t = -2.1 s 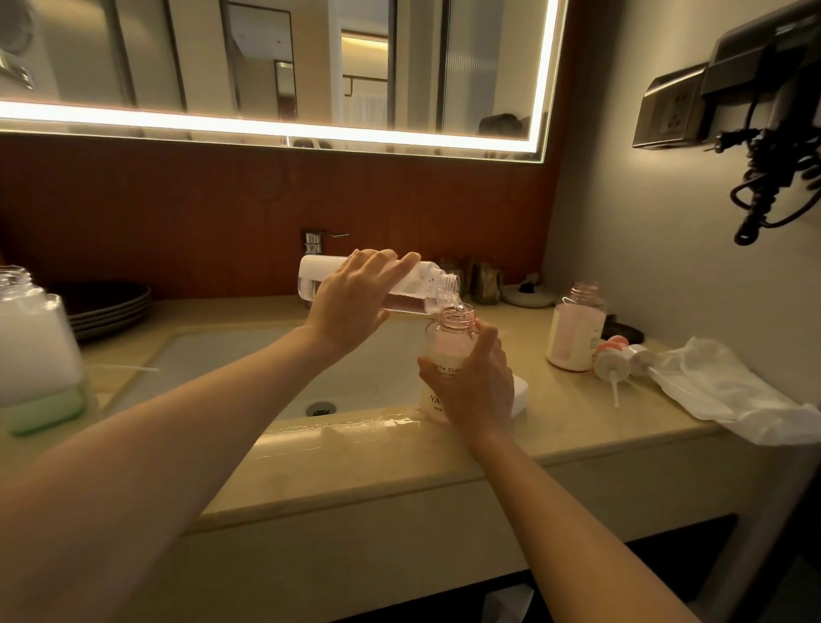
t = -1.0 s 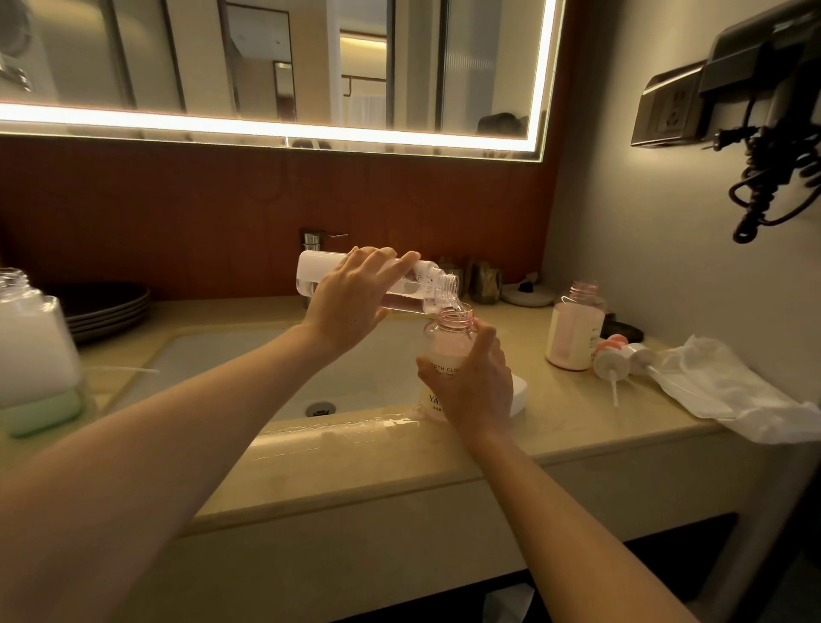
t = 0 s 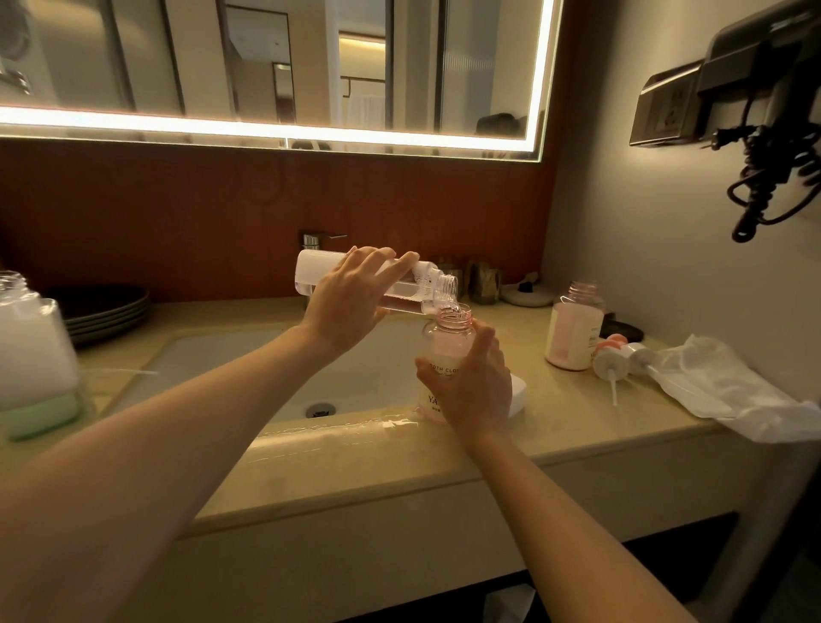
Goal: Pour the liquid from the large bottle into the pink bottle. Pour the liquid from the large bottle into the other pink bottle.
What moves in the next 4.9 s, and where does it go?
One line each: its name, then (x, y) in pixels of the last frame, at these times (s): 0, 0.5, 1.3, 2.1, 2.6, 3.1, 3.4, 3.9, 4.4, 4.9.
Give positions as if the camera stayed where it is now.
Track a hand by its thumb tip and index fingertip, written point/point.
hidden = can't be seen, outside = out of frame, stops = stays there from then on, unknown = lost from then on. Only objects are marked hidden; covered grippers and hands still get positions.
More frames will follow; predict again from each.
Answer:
large clear bottle with white base: (376, 281) (376, 281) (376, 278) (373, 292) (414, 309) (452, 313) (462, 311) (471, 326) (445, 312) (386, 332)
pink bottle: (449, 364) (450, 363) (450, 363) (453, 361) (504, 305) (513, 311) (523, 307) stops
pink bottle: (575, 328) (575, 328) (575, 328) (575, 328) (575, 328) (575, 328) (579, 316) (569, 327) (565, 279) (457, 360)
left hand: (382, 310)/(403, 258) (382, 311)/(404, 258) (380, 311)/(402, 257) (388, 315)/(399, 256) (436, 307)/(405, 259) (473, 307)/(441, 272) (483, 307)/(449, 268) (494, 325)/(465, 286) (469, 314)/(438, 271) (414, 341)/(384, 284)
right hand: (416, 357)/(469, 323) (415, 358)/(468, 324) (415, 358)/(469, 322) (417, 353)/(467, 317) (474, 304)/(516, 280) (481, 315)/(525, 287) (553, 291)/(598, 280) (545, 322)/(597, 294) (536, 271)/(601, 241) (428, 361)/(479, 314)

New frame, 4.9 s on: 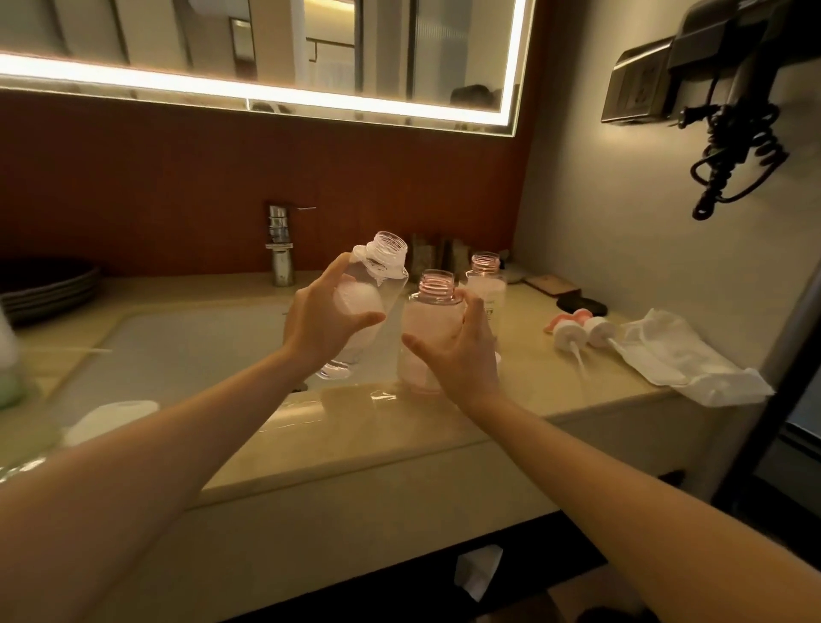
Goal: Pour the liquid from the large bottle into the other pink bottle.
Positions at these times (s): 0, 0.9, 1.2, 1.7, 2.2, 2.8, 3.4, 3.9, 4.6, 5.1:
large clear bottle with white base: (361, 306) (383, 271) (388, 264) (387, 256) (387, 251) (387, 250) stops
pink bottle: (432, 334) (460, 333) stops
left hand: (389, 315)/(358, 257) (401, 296)/(402, 233) (406, 294)/(411, 232) (396, 287)/(413, 228) (395, 284)/(415, 225) (393, 284)/(415, 226) (391, 282)/(416, 224) stops
right hand: (403, 335)/(455, 288) (432, 335)/(487, 294) stops

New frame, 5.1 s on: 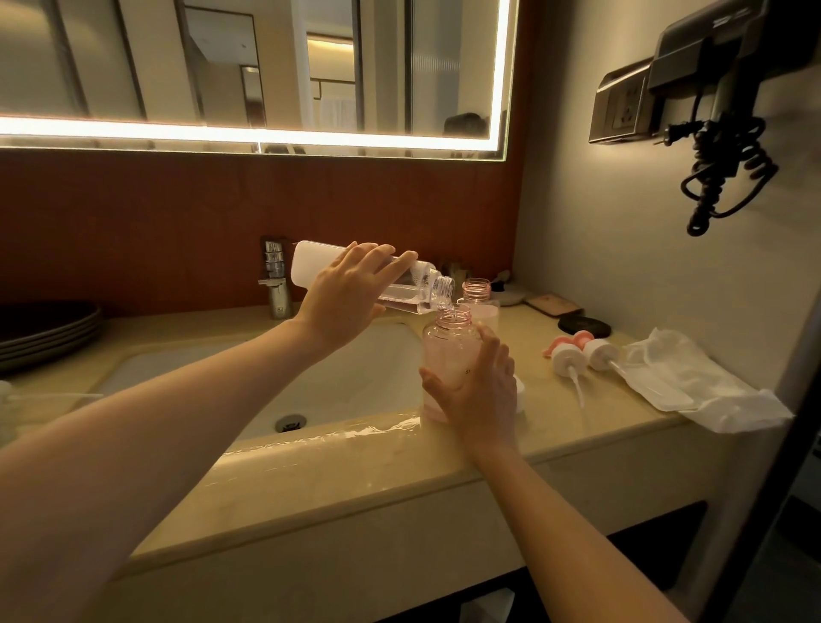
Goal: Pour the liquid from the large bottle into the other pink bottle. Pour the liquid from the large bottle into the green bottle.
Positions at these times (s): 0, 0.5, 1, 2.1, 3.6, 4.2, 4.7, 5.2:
large clear bottle with white base: (371, 276) (371, 275) (372, 273) (373, 265) (377, 244) (388, 292) (445, 335) (465, 335)
pink bottle: (452, 366) (452, 366) (453, 366) (452, 367) (452, 366) (462, 339) (546, 306) (533, 319)
left hand: (377, 310)/(400, 257) (377, 308)/(402, 255) (376, 305)/(405, 256) (372, 292)/(406, 252) (377, 283)/(424, 248) (408, 306)/(386, 249) (469, 313)/(428, 281) (491, 324)/(453, 284)
right hand: (419, 370)/(476, 324) (418, 369)/(476, 323) (419, 369)/(476, 322) (420, 368)/(476, 322) (421, 367)/(477, 323) (432, 339)/(488, 301) (520, 297)/(577, 269) (511, 312)/(557, 283)

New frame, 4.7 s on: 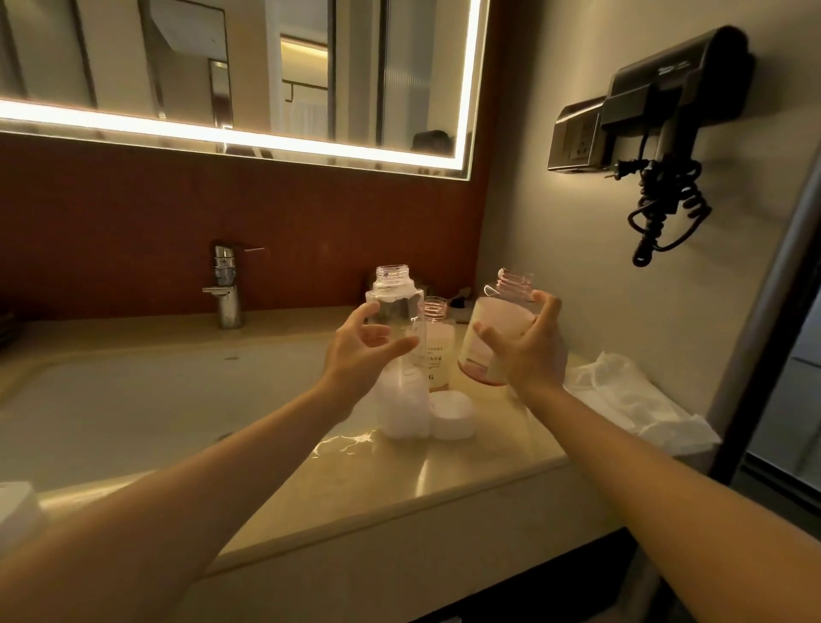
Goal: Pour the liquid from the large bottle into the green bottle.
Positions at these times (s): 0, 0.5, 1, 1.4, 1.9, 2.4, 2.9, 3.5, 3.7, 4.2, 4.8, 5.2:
large clear bottle with white base: (399, 355) (420, 355) (443, 347) (438, 361) (438, 361) (438, 361) hidden hidden hidden hidden hidden hidden
pink bottle: (500, 329) (489, 340) (490, 345) (486, 343) (486, 343) hidden hidden hidden hidden hidden hidden hidden
left hand: (422, 334)/(383, 299) (445, 346)/(409, 303) (467, 341)/(429, 297) (452, 328)/(399, 296) (213, 339)/(206, 321) outside outside outside outside outside outside outside
right hand: (475, 319)/(531, 294) (467, 333)/(513, 305) (471, 341)/(514, 311) (509, 300)/(527, 290) (263, 311)/(285, 300) outside outside outside outside outside outside outside

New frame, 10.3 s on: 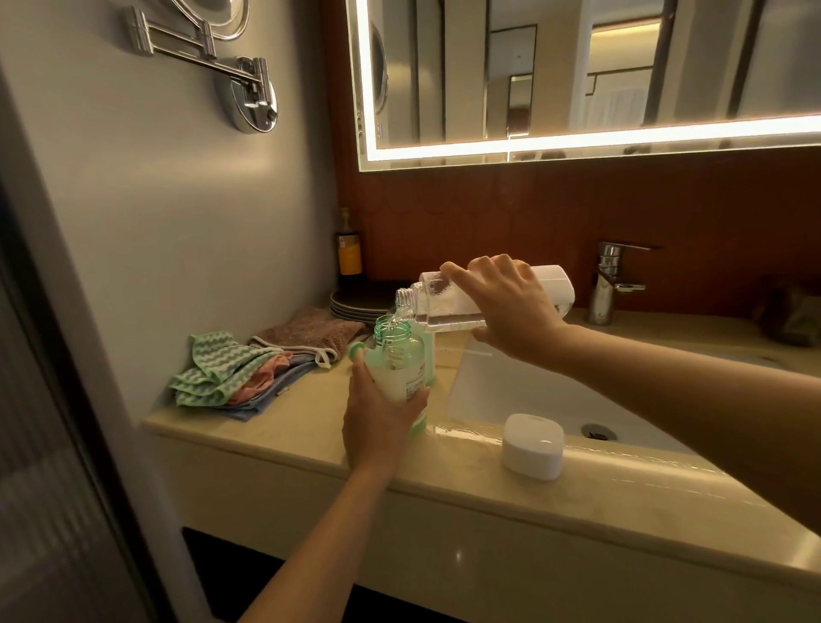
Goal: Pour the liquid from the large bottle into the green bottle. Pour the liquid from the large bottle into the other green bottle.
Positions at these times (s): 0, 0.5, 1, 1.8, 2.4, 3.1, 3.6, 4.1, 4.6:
large clear bottle with white top: (486, 297) (486, 296) (486, 296) (485, 295) (486, 295) (482, 318) (487, 326) (505, 326) (520, 323)
green bottle: (396, 372) (395, 373) (395, 373) (395, 373) (395, 373) (389, 373) (363, 356) stops
green bottle: (427, 349) (427, 349) (427, 349) (427, 349) (427, 349) (427, 349) (427, 349) (424, 325) (442, 330)
left hand: (428, 384)/(360, 341) (429, 386)/(361, 341) (428, 386)/(361, 342) (428, 386)/(359, 343) (428, 386)/(360, 342) (419, 389)/(362, 339) (359, 364)/(349, 366) (443, 342)/(384, 313) (442, 346)/(389, 322)
right hand: (473, 322)/(449, 265) (471, 321)/(447, 263) (471, 319)/(447, 262) (472, 314)/(446, 259) (474, 318)/(448, 262) (455, 344)/(460, 273) (460, 351)/(470, 282) (481, 348)/(491, 281) (496, 346)/(504, 277)

